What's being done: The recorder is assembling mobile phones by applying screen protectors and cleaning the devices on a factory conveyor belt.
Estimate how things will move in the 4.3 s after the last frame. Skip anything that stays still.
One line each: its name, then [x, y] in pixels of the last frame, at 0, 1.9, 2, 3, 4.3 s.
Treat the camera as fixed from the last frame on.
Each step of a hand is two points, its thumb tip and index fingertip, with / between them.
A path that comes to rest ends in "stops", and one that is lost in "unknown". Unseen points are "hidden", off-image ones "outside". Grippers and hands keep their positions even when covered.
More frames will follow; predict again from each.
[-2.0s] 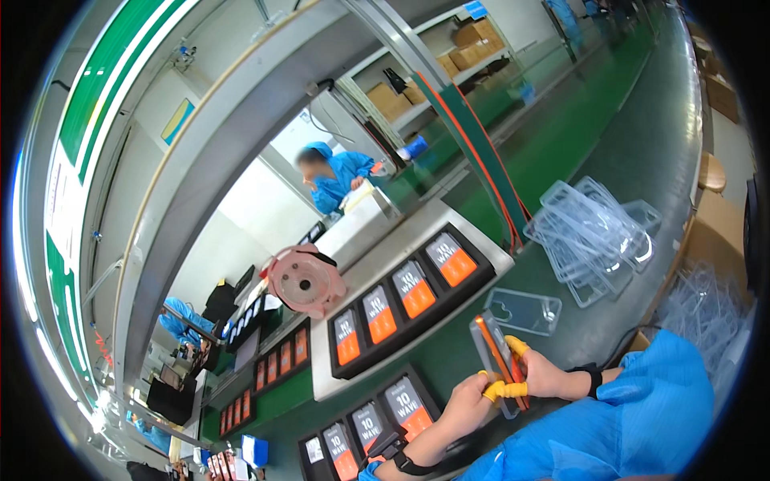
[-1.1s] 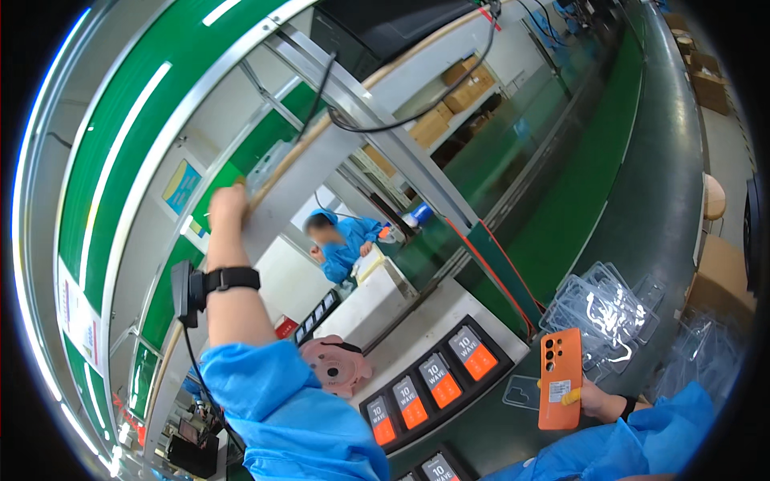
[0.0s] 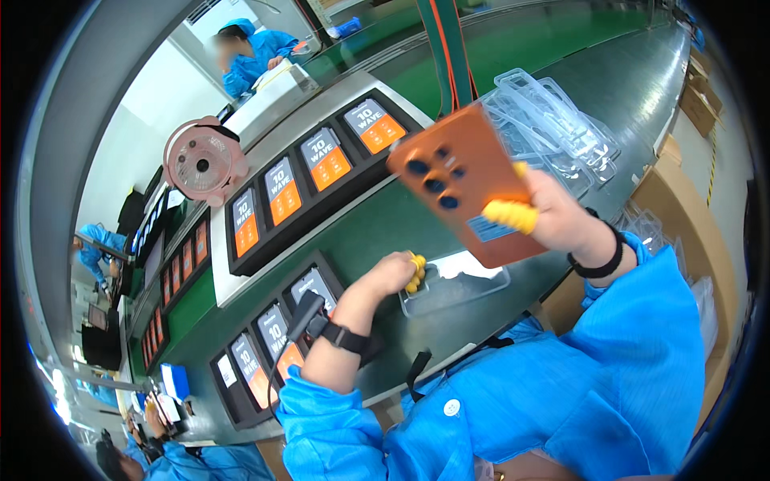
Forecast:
orange smartphone: [467, 186] [413, 308] [411, 312] [337, 379] [239, 386]
clear phone case: [455, 283] [408, 313] [406, 317] [329, 385] hidden
left hand: [422, 261]/[416, 268] [399, 342]/[382, 333] [396, 343]/[380, 336] [369, 374]/[355, 356] [235, 408]/[249, 407]
right hand: [492, 212]/[478, 180] [421, 339]/[410, 267] [420, 338]/[410, 266] [324, 395]/[310, 370] [364, 326]/[366, 289]

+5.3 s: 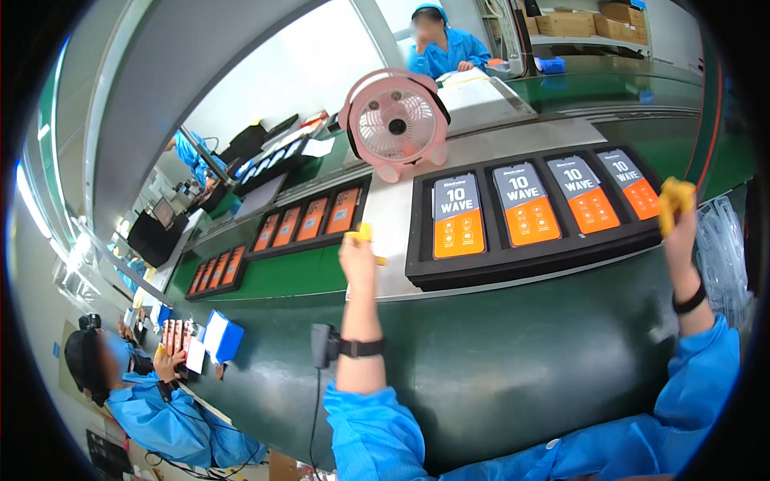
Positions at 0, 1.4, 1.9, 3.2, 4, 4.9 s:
black foam tray: [307, 220] [309, 219] [320, 236] [497, 403] [520, 420] [520, 420]
orange smartphone: [343, 210] [340, 207] [339, 231] [552, 382] [570, 394] [570, 394]
orange smartphone: [313, 219] [310, 218] [313, 235] [476, 399] [480, 405] [480, 405]
orange smartphone: [288, 226] [287, 225] [292, 237] [410, 404] [410, 411] [410, 411]
left hand: [361, 226]/[363, 236] [350, 230]/[345, 218] [314, 270]/[308, 255] [558, 438]/[558, 414] [622, 414]/[615, 383] outside/[654, 407]
right hand: [661, 202]/[665, 188] [539, 358]/[530, 351] [532, 358]/[524, 353] [661, 406]/[668, 391] [639, 414]/[638, 404] [633, 429]/[632, 413]

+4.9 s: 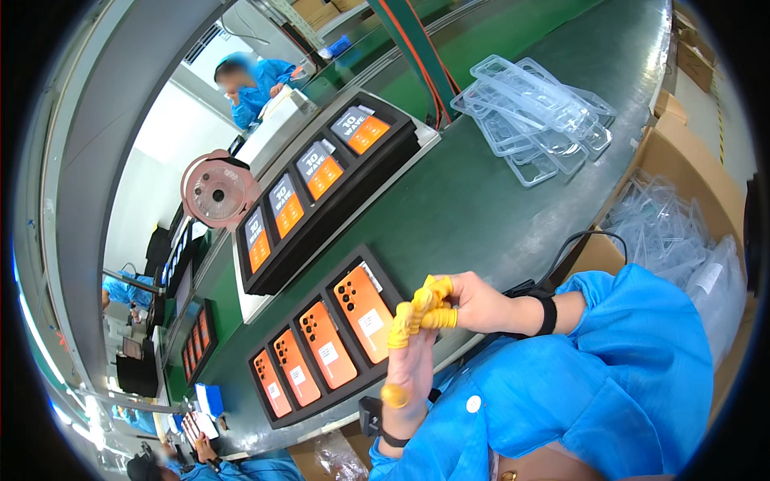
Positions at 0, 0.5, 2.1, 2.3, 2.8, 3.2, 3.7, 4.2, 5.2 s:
left hand: [382, 395]/[404, 300] [355, 397]/[413, 323] [477, 169]/[457, 168] [544, 208]/[554, 187] [522, 274]/[562, 254] [460, 312]/[465, 297] [474, 351]/[467, 341] [438, 346]/[442, 336] [385, 344]/[358, 338]
right hand: [422, 322]/[416, 309] [422, 349]/[417, 337] [531, 72]/[540, 62] [551, 77]/[556, 51] [605, 225]/[565, 210] [489, 315]/[461, 302] [505, 378]/[487, 380] [528, 130]/[529, 113] [484, 255]/[473, 239]

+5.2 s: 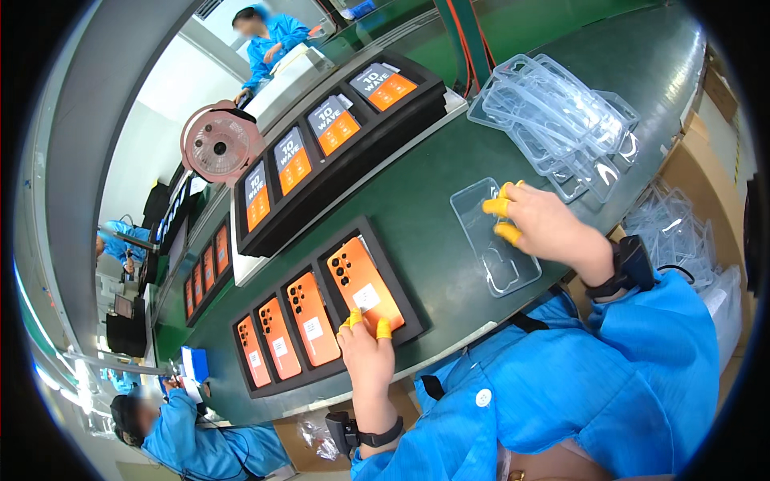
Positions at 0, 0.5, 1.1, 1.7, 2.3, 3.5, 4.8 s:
orange smartphone: [365, 286] [335, 286] [476, 299] [453, 282] [445, 286] [392, 283] [356, 292]
clear phone case: [494, 237] [489, 270] [481, 266] [449, 282] [442, 286] [399, 277] hidden
left hand: [384, 324]/[356, 314] [338, 309]/[331, 289] [476, 328]/[433, 285] [463, 351]/[383, 294] [429, 317]/[410, 308] [408, 329]/[415, 319] [313, 331]/[304, 339]
right hand: [503, 238]/[493, 219] [497, 299]/[490, 284] [513, 283]/[506, 274] [478, 300]/[457, 234] [468, 301]/[455, 242] [468, 283]/[476, 227] [479, 250]/[474, 234]

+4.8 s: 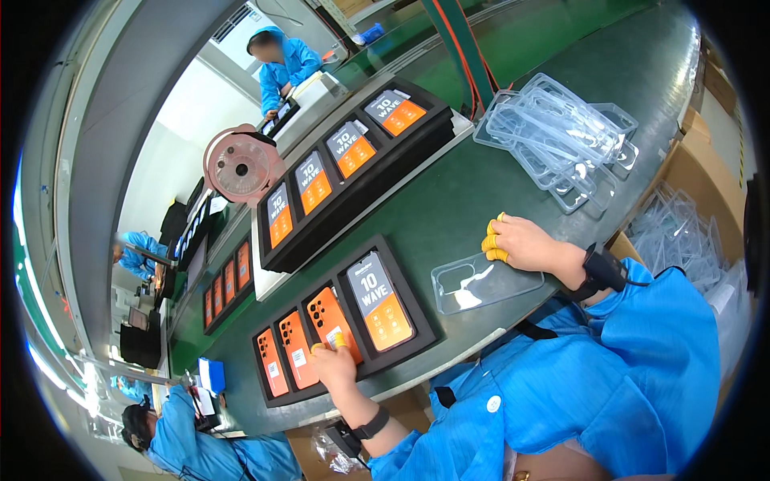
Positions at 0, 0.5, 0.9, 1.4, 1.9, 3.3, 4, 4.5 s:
orange smartphone: [333, 325] [402, 281] [495, 202] [481, 242] [484, 294] [461, 288] [448, 278] [412, 292]
clear phone case: [485, 280] [508, 268] [493, 291] [496, 291] [482, 296] [460, 287] [446, 277] [410, 291]
left hand: [332, 339]/[322, 347] [389, 313]/[380, 296] [472, 337]/[435, 284] [475, 334]/[448, 286] [472, 333]/[441, 288] [451, 315]/[429, 307] [434, 299]/[416, 289] [444, 324]/[433, 311]
right hand: [489, 259]/[484, 244] [452, 278]/[442, 254] [505, 227]/[504, 212] [507, 261]/[507, 239] [509, 312]/[481, 248] [480, 293]/[487, 257] [464, 288]/[477, 251] [421, 322]/[421, 287]

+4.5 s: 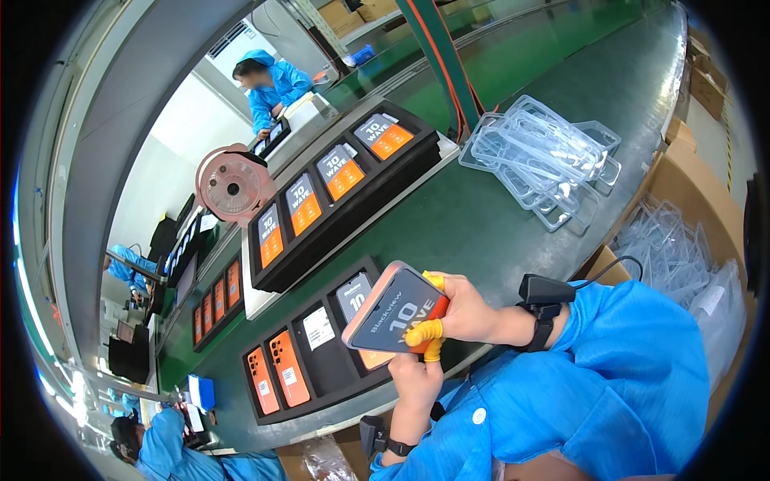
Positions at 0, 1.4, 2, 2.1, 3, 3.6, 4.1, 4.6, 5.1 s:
orange smartphone: [399, 313] [324, 349] stops
orange smartphone: [289, 369] [288, 368] [434, 269] [461, 299] [430, 307] [421, 323] [331, 338] [296, 352] [296, 364]
clear phone case: hidden [470, 296] [469, 298] [463, 294] [424, 312] [398, 334] [288, 360] [266, 366] hidden
left hand: [432, 343]/[421, 331] [281, 385]/[284, 388] [451, 330]/[409, 284] [456, 334]/[417, 281] [441, 360]/[393, 316] [401, 347]/[384, 345] [374, 373]/[354, 349] [325, 377]/[321, 369] [287, 381]/[271, 394]
right hand: [409, 341]/[408, 307] [480, 295]/[481, 284] [459, 281]/[462, 262] [486, 292]/[483, 276] [449, 331]/[433, 263] [429, 331]/[424, 300] [305, 372]/[307, 349] [294, 371]/[292, 344] [503, 167]/[512, 135]

